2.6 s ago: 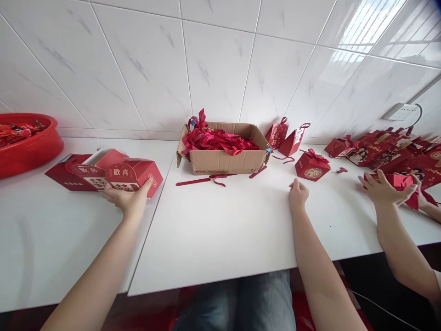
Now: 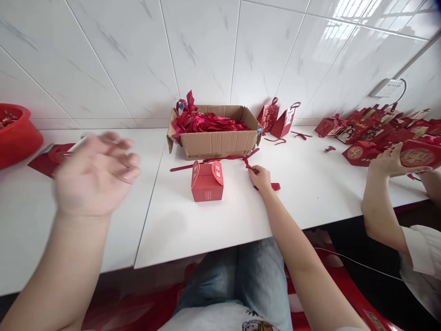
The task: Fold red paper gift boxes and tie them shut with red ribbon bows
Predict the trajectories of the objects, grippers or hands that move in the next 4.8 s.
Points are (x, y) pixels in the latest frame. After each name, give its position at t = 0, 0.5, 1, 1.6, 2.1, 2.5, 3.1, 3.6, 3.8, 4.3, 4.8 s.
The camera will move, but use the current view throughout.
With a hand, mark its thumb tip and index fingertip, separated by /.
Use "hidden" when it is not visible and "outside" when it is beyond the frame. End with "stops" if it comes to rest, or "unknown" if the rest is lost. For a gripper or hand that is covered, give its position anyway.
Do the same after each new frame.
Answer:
small red paper gift box: (207, 181) (207, 181) (207, 181) (209, 185) (210, 185) (210, 185) (211, 187) (211, 191) (212, 192) (212, 198) (212, 198)
red satin ribbon: (251, 169) (245, 169) (272, 188) (243, 176) (236, 181) (236, 182) (236, 182) (229, 177) (233, 161) (213, 182) (214, 182)
left hand: (97, 133)/(120, 135) (194, 179)/(189, 179) (207, 187)/(194, 165) (204, 190)/(196, 168) (205, 190)/(198, 167) (205, 190)/(199, 169) (205, 191)/(201, 170) (205, 195)/(202, 173) (204, 194)/(203, 178) (191, 184)/(197, 187) (192, 184)/(198, 185)
right hand: (250, 170)/(248, 171) (255, 177)/(251, 166) (229, 165)/(230, 166) (228, 162)/(234, 159) (226, 166)/(232, 163) (226, 170)/(232, 166) (216, 175)/(213, 167) (222, 172)/(215, 172) (269, 133)/(265, 125) (201, 175)/(207, 169) (201, 173)/(209, 168)

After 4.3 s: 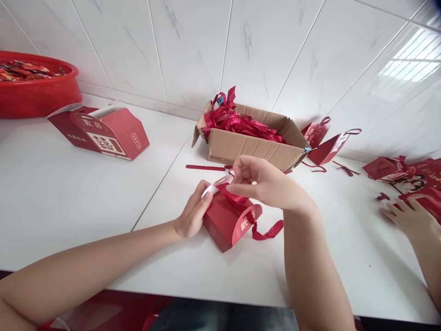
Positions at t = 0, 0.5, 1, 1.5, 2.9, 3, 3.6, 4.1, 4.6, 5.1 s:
red satin ribbon: (243, 202) (241, 202) (241, 204) (241, 200) (239, 198) (239, 198) (255, 177) (279, 173) (266, 174) (223, 161)
left hand: (210, 194)/(215, 198) (211, 194)/(216, 197) (211, 195)/(219, 194) (210, 195)/(219, 195) (212, 194)/(216, 197) (212, 194)/(216, 197) (212, 193)/(220, 183) (240, 190)/(242, 154) (287, 99)/(284, 157) (218, 21)/(231, 90)
right hand: (230, 189)/(240, 182) (228, 185)/(240, 181) (227, 188)/(240, 187) (229, 183)/(248, 182) (225, 181)/(224, 170) (226, 180)/(221, 170) (325, 164)/(295, 154) outside (314, 153)/(323, 95) (256, 236)/(267, 225)

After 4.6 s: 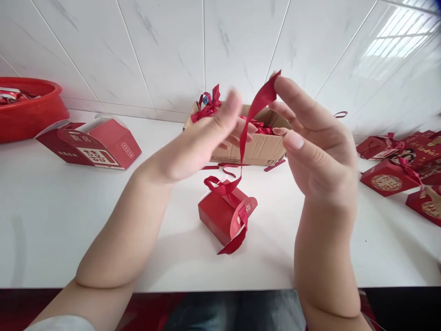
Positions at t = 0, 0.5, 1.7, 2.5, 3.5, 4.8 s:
small red paper gift box: (225, 213) (225, 213) (223, 190) (221, 201) (217, 197) (224, 211)
red satin ribbon: (241, 165) (205, 159) (203, 170) (215, 172) (212, 175) (239, 161)
left hand: (247, 93)/(260, 148) (171, 30)/(198, 91) (130, 22)/(180, 78) (165, 30)/(209, 90) (189, 54)/(223, 82) (258, 121)/(264, 111)
right hand: (278, 140)/(278, 86) (248, 226)/(258, 215) (257, 162)/(257, 156) (277, 139)/(281, 140) (286, 114)/(275, 124) (257, 130)/(239, 135)

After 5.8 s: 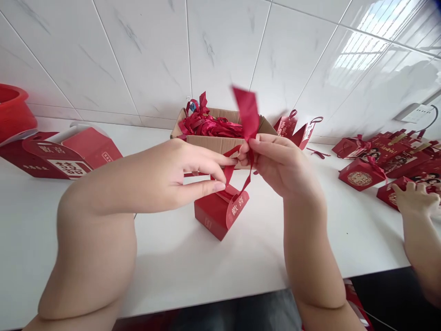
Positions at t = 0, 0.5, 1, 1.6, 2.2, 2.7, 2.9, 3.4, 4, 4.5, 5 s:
small red paper gift box: (220, 211) (220, 211) (220, 211) (213, 203) (218, 208) (225, 206) (224, 207) (228, 196) stops
red satin ribbon: (245, 152) (220, 168) (228, 162) (221, 192) (227, 195) (227, 192) (226, 193) (231, 183) stops
right hand: (247, 141)/(239, 157) (233, 162)/(220, 167) (255, 184)/(241, 186) (284, 257)/(271, 255) (359, 199)/(340, 198) (264, 204)/(265, 189) (235, 203)/(232, 188) (236, 190)/(233, 184) (232, 198)/(233, 176) (232, 196)/(233, 183) (246, 186)/(247, 188)

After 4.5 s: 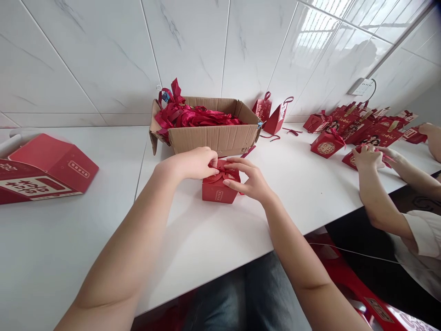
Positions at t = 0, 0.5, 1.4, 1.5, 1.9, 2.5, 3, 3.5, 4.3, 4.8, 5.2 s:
red satin ribbon: (223, 171) (224, 170) (225, 170) (225, 170) (224, 169) (227, 168) (233, 167) (233, 160) (232, 163) stops
left hand: (216, 174)/(211, 173) (214, 172)/(208, 172) (217, 173)/(211, 172) (217, 175)/(211, 173) (218, 172)/(212, 172) (214, 172)/(209, 168) (216, 171)/(208, 167) (222, 164)/(212, 166) (236, 149)/(234, 157) (235, 149)/(233, 153) (239, 151)/(236, 154)
right hand: (225, 182)/(223, 170) (237, 170)/(237, 172) (235, 173)/(239, 177) (235, 174)/(238, 178) (233, 173)/(236, 176) (243, 163)/(244, 169) (251, 170)/(247, 172) (241, 154)/(234, 149) (232, 160)/(230, 161) (231, 163)/(230, 159) (231, 159)/(228, 160)

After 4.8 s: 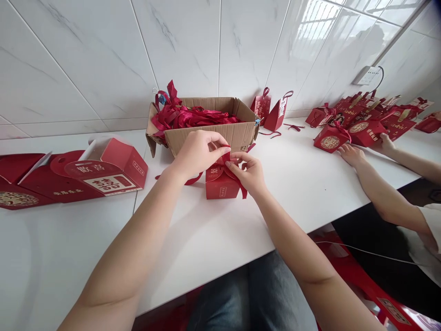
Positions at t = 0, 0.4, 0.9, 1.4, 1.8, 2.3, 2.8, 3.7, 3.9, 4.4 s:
small red paper gift box: (223, 180) (223, 181) (224, 182) (226, 186) (228, 188) (226, 187) stops
red satin ribbon: (227, 163) (227, 164) (231, 167) (234, 171) (233, 175) (226, 166) (229, 165) (230, 164) (229, 168) (231, 168)
left hand: (230, 148)/(229, 152) (234, 150)/(231, 153) (220, 169)/(218, 166) (221, 170)/(218, 171) (228, 168)/(235, 173) (216, 142)/(212, 137) (229, 164)/(231, 158) (226, 162)/(228, 147) (226, 161)/(227, 147) (229, 158)/(229, 147)
right hand: (227, 162)/(226, 158) (227, 158)/(225, 159) (231, 161)/(230, 163) (234, 166)/(233, 169) (235, 173)/(229, 178) (228, 166)/(226, 175) (227, 166)/(231, 162) (228, 166)/(228, 157) (228, 166)/(225, 164) (231, 164)/(229, 166)

